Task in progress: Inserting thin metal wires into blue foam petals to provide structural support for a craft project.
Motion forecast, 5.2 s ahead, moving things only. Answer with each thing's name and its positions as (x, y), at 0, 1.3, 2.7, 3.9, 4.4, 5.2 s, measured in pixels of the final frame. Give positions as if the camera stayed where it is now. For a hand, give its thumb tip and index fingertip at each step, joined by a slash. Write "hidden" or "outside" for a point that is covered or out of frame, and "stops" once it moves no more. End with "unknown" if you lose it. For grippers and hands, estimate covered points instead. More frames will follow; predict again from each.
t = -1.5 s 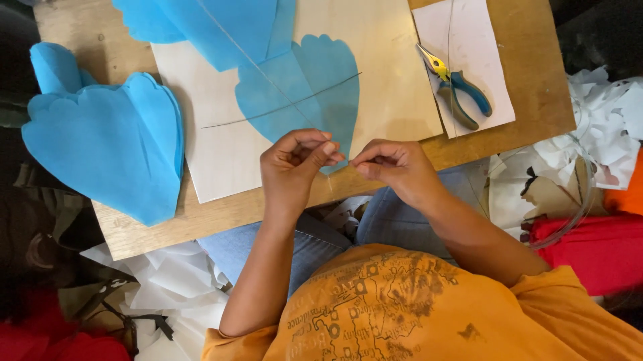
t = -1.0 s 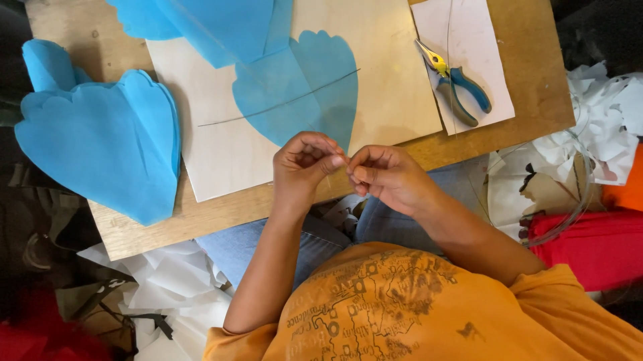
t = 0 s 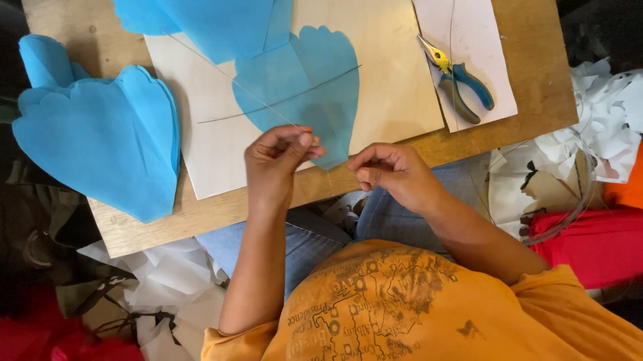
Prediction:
thin metal wire: (263, 104) (304, 135) (309, 115) (299, 120) (304, 119) (304, 117)
left hand: (309, 137)/(307, 132) (298, 127)/(294, 117) (286, 94)/(283, 84) (255, 67)/(260, 65) (267, 74)/(270, 70) (266, 82)/(269, 79)
right hand: (357, 175)/(353, 168) (353, 170)/(344, 164) (342, 153)/(326, 139) (334, 154)/(319, 153) (336, 150)/(323, 147) (323, 141)/(310, 137)

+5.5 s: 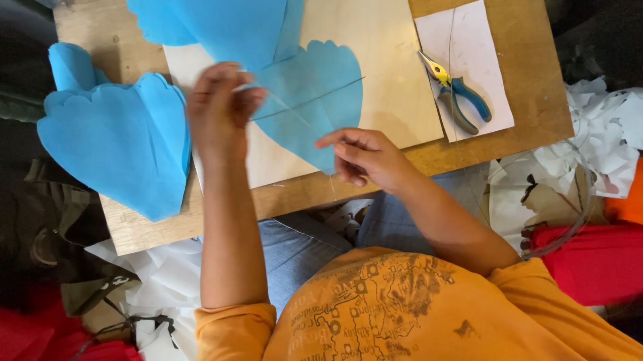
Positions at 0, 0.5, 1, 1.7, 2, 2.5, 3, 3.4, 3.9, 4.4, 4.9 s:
thin metal wire: (293, 112) (354, 129) (379, 113) (345, 106) (346, 90) (345, 104) (387, 135) (416, 156) (310, 81) (331, 156) (333, 143)
left hand: (233, 75)/(231, 72) (183, 146)/(168, 123) (289, 193)/(313, 174) (337, 160)/(340, 155) (337, 162)/(338, 158) (338, 163)/(340, 157) (267, 168)/(272, 162) (323, 177)/(320, 174) (363, 177)/(357, 169) (314, 132)/(308, 123) (334, 120)/(328, 103)
right hand: (336, 151)/(320, 149) (405, 120)/(389, 131) (429, 69)/(421, 86) (361, 35)/(370, 35) (351, 42)/(347, 53) (342, 43)/(347, 53) (449, 26)/(439, 13) (506, 125)/(497, 124) (361, 192)/(357, 185) (376, 214)/(374, 208) (347, 157)/(340, 153)

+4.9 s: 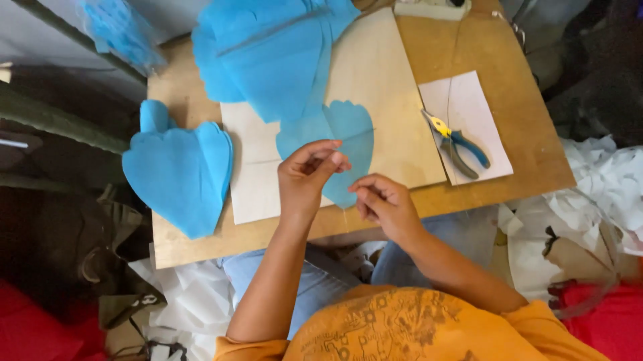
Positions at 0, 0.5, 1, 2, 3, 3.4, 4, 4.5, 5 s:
thin metal wire: (345, 175) (351, 164) (346, 160) (363, 142) (352, 137) (327, 118) (326, 107) (336, 146) (351, 178)
left hand: (345, 155)/(340, 142) (344, 140)/(340, 129) (327, 134)/(328, 132) (350, 119)/(345, 113) (341, 115)/(337, 109) (268, 58)/(264, 58) (320, 95)/(315, 92) (304, 125)/(295, 124) (348, 184)/(360, 188)
right hand: (357, 189)/(351, 186) (359, 188)/(355, 185) (363, 185)/(357, 185) (370, 159)/(367, 142) (368, 161)/(360, 145) (394, 179)/(374, 176) (381, 185)/(373, 177) (383, 177)/(374, 169) (372, 170)/(373, 157)

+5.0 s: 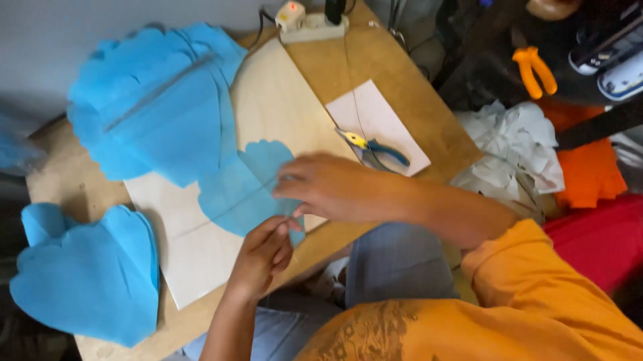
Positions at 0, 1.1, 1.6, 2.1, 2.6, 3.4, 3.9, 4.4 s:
thin metal wire: (286, 219) hidden (321, 209) (314, 239) (302, 226) (303, 228) (300, 231) (299, 233)
thin metal wire: (357, 108) (361, 94) (324, 223) (313, 248) (301, 233) (300, 234) (297, 240) (296, 241)
left hand: (284, 226)/(298, 226) (238, 227)/(233, 216) (308, 197)/(297, 184) (297, 216)/(296, 205) (289, 212)/(287, 204) (295, 214)/(286, 206) (291, 218)/(284, 211) (288, 220)/(282, 211)
right hand: (296, 215)/(292, 204) (355, 80)/(359, 77) (325, 211)/(324, 205) (319, 240)/(319, 239) (312, 238)/(309, 235) (310, 240)/(312, 236) (308, 249)/(309, 245) (307, 250)/(308, 246)

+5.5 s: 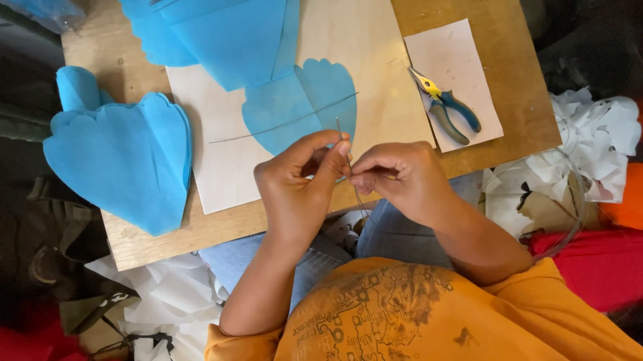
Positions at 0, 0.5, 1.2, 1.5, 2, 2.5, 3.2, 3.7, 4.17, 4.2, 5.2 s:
thin metal wire: (351, 172) (363, 132) (322, 121) (318, 108) (322, 102) (340, 104) (345, 114) (364, 129) (359, 131) (359, 131) (308, 136)
thin metal wire: (353, 180) (363, 127) (309, 98) (307, 87) (314, 85) (336, 86) (341, 96) (362, 110) (355, 110) (354, 110) (286, 121)
left hand: (343, 142)/(344, 134) (368, 176)/(367, 166) (345, 149)/(343, 143) (347, 142)/(345, 138) (348, 142)/(345, 136) (357, 145)/(354, 139) (359, 154)/(354, 139) (377, 206)/(376, 200) (381, 204)/(379, 199) (381, 205)/(379, 199) (374, 172)/(367, 170)
right hand: (351, 175)/(349, 175) (361, 139)/(360, 135) (369, 178)/(376, 155) (365, 187)/(368, 171) (363, 187)/(365, 180) (364, 196)/(368, 187) (366, 183)/(363, 180) (369, 172)/(367, 171) (368, 171)/(366, 168) (367, 171)/(365, 168) (385, 178)/(384, 179)

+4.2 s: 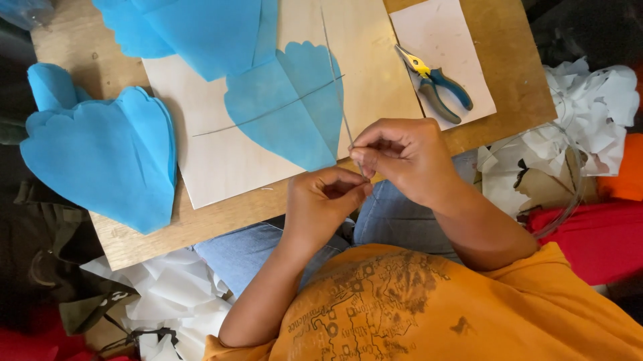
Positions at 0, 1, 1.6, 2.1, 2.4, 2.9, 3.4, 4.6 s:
thin metal wire: (344, 112) (291, 120) (354, 163) (390, 173) (395, 135) (404, 131) (402, 134) (404, 164)
thin metal wire: (338, 90) (266, 105) (371, 159) (400, 173) (427, 111) (442, 97) (455, 91) (457, 123)
yellow and teal pliers: (430, 76) (430, 76) (430, 76) (430, 76) (430, 76) (434, 78) (439, 165) (422, 167)
left hand: (371, 187)/(369, 182) (362, 154)/(355, 152) (374, 164)/(371, 157) (391, 182)/(397, 179) (374, 163)/(376, 163) (376, 160)/(379, 160) (383, 155)/(385, 154) (400, 169)/(405, 167)
right hand: (354, 153)/(352, 150) (373, 159)/(371, 160) (390, 154)/(391, 162) (406, 168)/(418, 171) (462, 189)/(464, 181) (431, 101)/(450, 100) (445, 192)/(459, 197) (415, 191)/(439, 200)

